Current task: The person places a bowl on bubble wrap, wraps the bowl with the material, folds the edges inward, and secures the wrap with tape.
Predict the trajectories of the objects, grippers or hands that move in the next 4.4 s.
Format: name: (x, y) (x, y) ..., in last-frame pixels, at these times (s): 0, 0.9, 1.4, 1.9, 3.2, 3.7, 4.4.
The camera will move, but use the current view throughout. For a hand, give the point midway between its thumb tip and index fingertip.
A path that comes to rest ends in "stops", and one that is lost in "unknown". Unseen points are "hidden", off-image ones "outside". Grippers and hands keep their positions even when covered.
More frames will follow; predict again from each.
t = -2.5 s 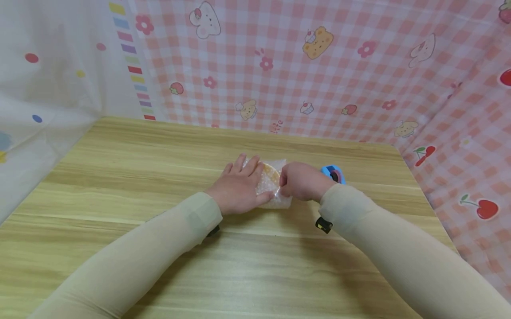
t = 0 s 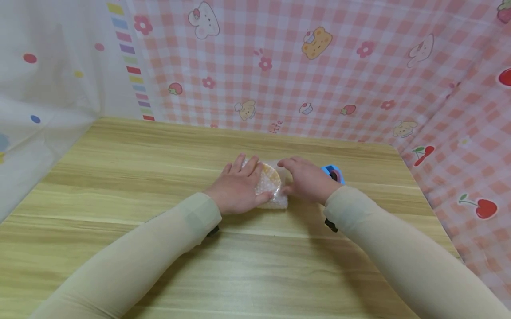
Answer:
right hand: (276, 177) (274, 176) (278, 175) (283, 172) (289, 169) stops

